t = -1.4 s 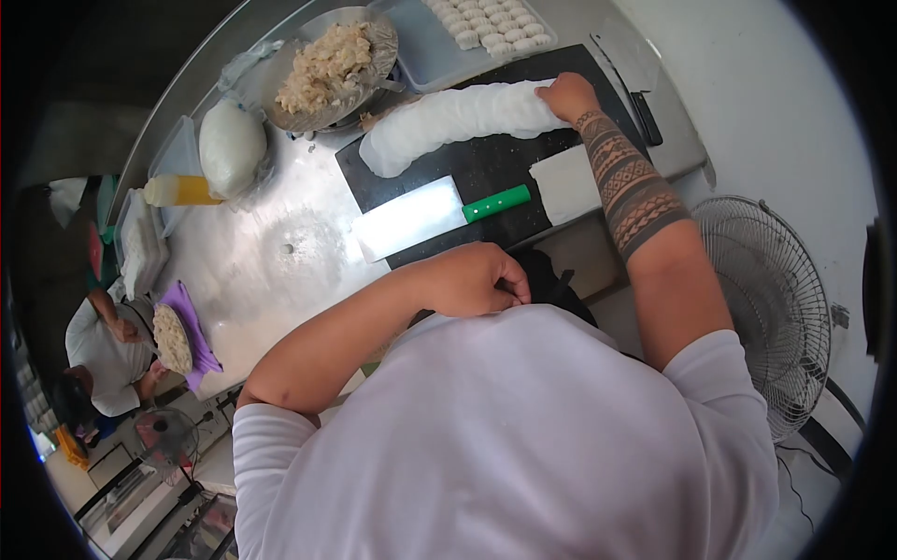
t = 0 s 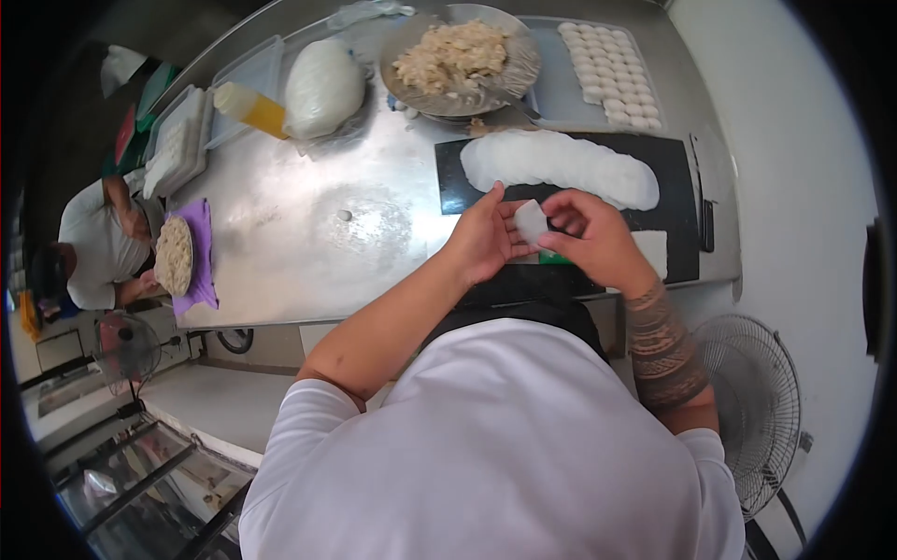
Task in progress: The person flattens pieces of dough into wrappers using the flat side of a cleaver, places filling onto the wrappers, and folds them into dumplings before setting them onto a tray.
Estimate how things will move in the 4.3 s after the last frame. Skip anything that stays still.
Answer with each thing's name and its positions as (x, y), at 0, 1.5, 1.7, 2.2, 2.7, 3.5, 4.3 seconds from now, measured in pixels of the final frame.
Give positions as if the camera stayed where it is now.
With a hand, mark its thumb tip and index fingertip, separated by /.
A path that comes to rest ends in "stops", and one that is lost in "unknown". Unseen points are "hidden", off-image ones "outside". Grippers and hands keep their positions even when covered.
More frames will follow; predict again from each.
round white dumpling wrapper: (530, 221) hidden (366, 112) (449, 141) (447, 137) (455, 135) (416, 149)
metal filling spreader knife: hidden (518, 89) (524, 81) (517, 85) (491, 125) (510, 93) (501, 89)
left hand: (508, 189)/(534, 202) (391, 158)/(414, 118) (374, 119)/(369, 97) (427, 126)/(442, 125) (418, 122)/(448, 116) (428, 116)/(450, 113) (369, 129)/(416, 123)
right hand: (548, 235)/(550, 214) (550, 86)/(531, 80) (560, 82)/(541, 76) (550, 85)/(530, 81) (561, 126)/(531, 120) (539, 90)/(525, 89) (536, 98)/(527, 87)

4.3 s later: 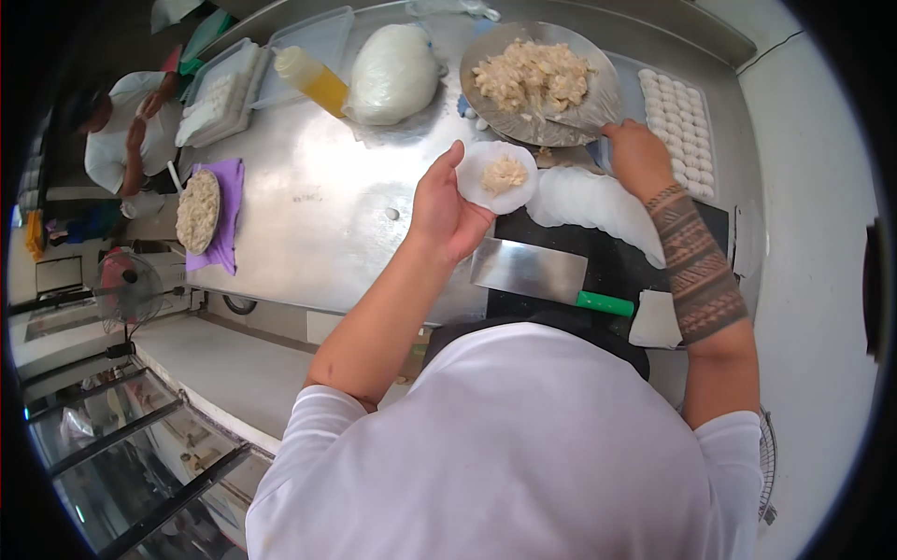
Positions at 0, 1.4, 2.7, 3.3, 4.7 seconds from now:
round white dumpling wrapper: (498, 176) (313, 341) (526, 441) (520, 427) (513, 287)
left hand: (455, 143)/(501, 147) (371, 381)/(346, 286) (527, 461)/(500, 382) (515, 443)/(499, 366) (456, 254)/(514, 233)
right hand: (613, 147)/(607, 133) (361, 340)/(376, 313) (565, 419)/(568, 406) (547, 400)/(543, 382) (536, 301)/(540, 300)

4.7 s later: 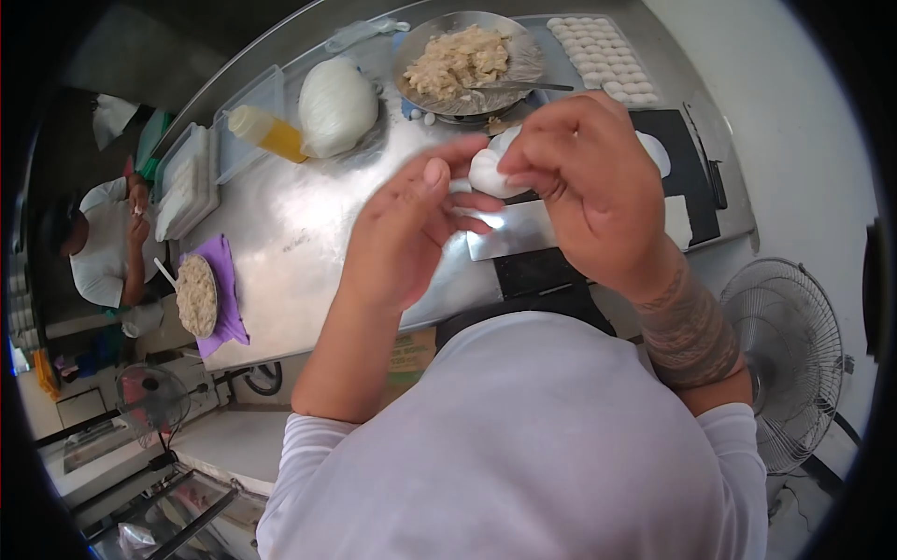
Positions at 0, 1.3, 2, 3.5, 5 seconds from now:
round white dumpling wrapper: (493, 172) (601, 86) (615, 91) hidden hidden
round white dumpling wrapper: hidden (641, 160) (641, 160) hidden (464, 157)
metal filling spreader knife: (524, 87) (524, 87) (524, 87) (504, 88) (522, 71)
left hand: (433, 165)/(479, 146) (603, 97)/(596, 75) (603, 193)/(601, 165) (537, 226)/(557, 190) (446, 126)/(454, 129)
right hand: (520, 177)/(520, 167) (703, 277)/(712, 247) (655, 169)/(657, 171) (534, 99)/(526, 84) (546, 74)/(538, 71)

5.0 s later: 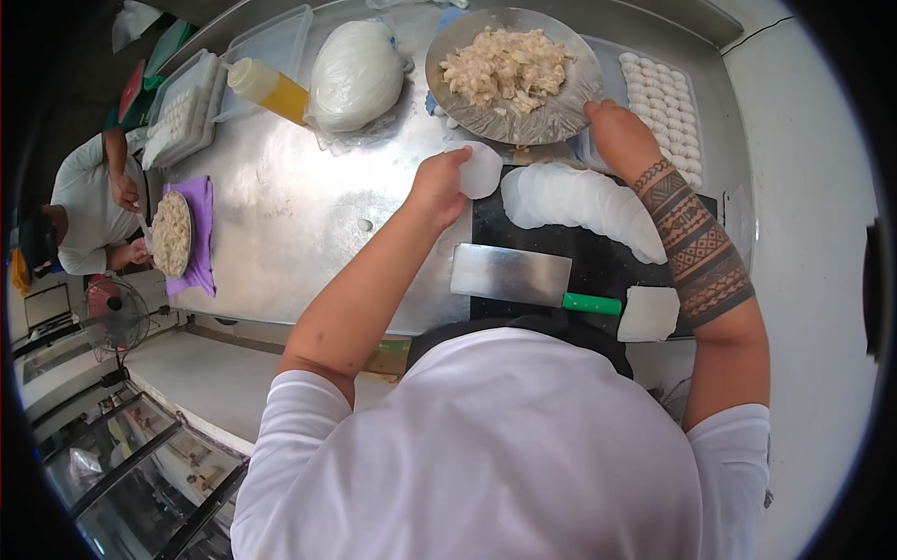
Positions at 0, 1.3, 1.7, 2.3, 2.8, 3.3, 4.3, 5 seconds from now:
round white dumpling wrapper: (478, 169) (467, 165) (433, 178) (361, 245) (359, 291) (381, 294) (482, 323) (503, 309)
metal filling spreader knife: (575, 106) (540, 148) (560, 125) (575, 124) stops
left hand: (468, 147)/(476, 149) (423, 144)/(462, 139) (365, 175)/(414, 155) (341, 373)/(302, 284) (340, 440)/(315, 335) (383, 438)/(353, 401) (538, 477)/(519, 451) (528, 465)/(511, 424)
right hand: (600, 125)/(593, 116) (626, 184)/(585, 157) (529, 153)/(517, 124) (351, 432)/(336, 349) (355, 421)/(364, 401) (395, 435)/(402, 433) (559, 450)/(565, 451) (559, 447)/(561, 434)

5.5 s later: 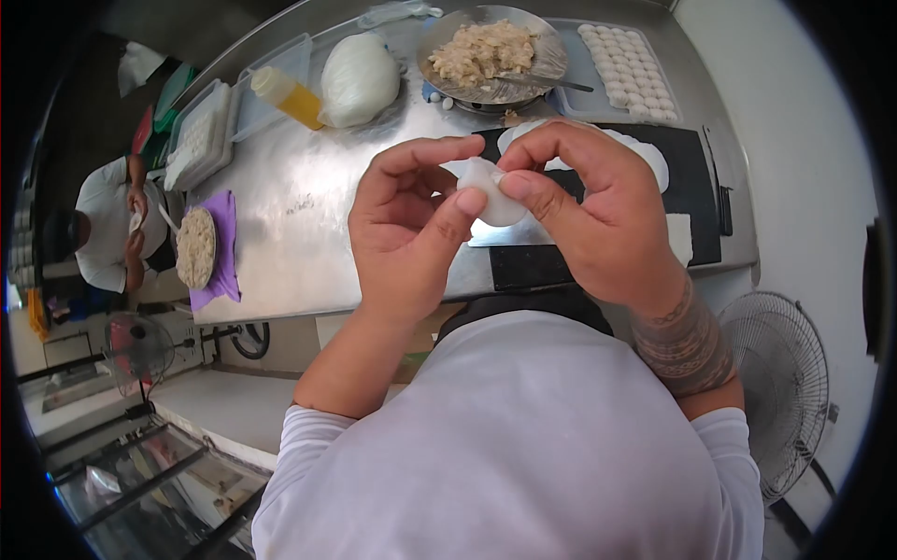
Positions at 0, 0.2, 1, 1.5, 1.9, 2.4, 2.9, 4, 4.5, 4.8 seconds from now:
round white dumpling wrapper: (493, 192) (482, 191) (621, 182) (646, 126) (621, 107) hidden hidden hidden hidden hidden
left hand: (470, 182)/(460, 151) (463, 198)/(461, 169) (598, 156)/(619, 160) (644, 135)/(644, 112) (621, 112)/(615, 99) (622, 109)/(607, 78) (619, 127)/(612, 86) (516, 239)/(516, 219) (549, 244)/(547, 224) (559, 243)/(558, 223)
right hand: (513, 186)/(509, 169) (493, 179)/(497, 169) (634, 217)/(642, 157) (696, 263)/(709, 237) (703, 275)/(714, 251) (708, 276)/(716, 257) (679, 205)/(679, 205) (645, 185)/(651, 183) (651, 174)/(652, 174) (650, 153)/(639, 145)

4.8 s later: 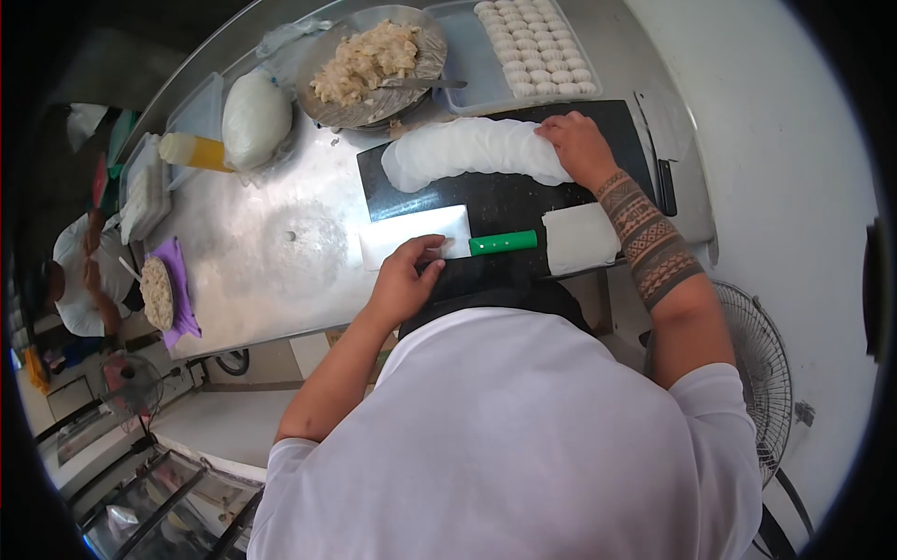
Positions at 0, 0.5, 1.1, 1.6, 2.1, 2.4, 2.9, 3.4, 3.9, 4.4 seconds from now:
round white dumpling wrapper: (555, 153) (554, 152) (524, 249) (375, 236) (218, 202) (283, 209) (309, 169) (349, 144) (358, 150) (335, 159)
metal filling spreader knife: (425, 83) (425, 83) (425, 83) (425, 83) (396, 86) (376, 76) (381, 74) (391, 95) (380, 135) (383, 120)
left hand: (441, 263)/(440, 241) (435, 272)/(433, 250) (404, 247)/(412, 227) (349, 242)/(359, 215) (218, 213)/(212, 193) (253, 203)/(270, 189) (289, 158)/(300, 153) (315, 127)/(332, 122) (316, 139)/(342, 130) (293, 150)/(321, 140)
right hand: (555, 138)/(542, 131) (554, 138)/(550, 137) (520, 235)/(524, 229) (383, 213)/(391, 194) (417, 96)/(416, 90) (403, 75)/(401, 74) (413, 74)/(393, 70) (423, 93)/(403, 87) (435, 127)/(397, 124) (428, 110)/(393, 108)

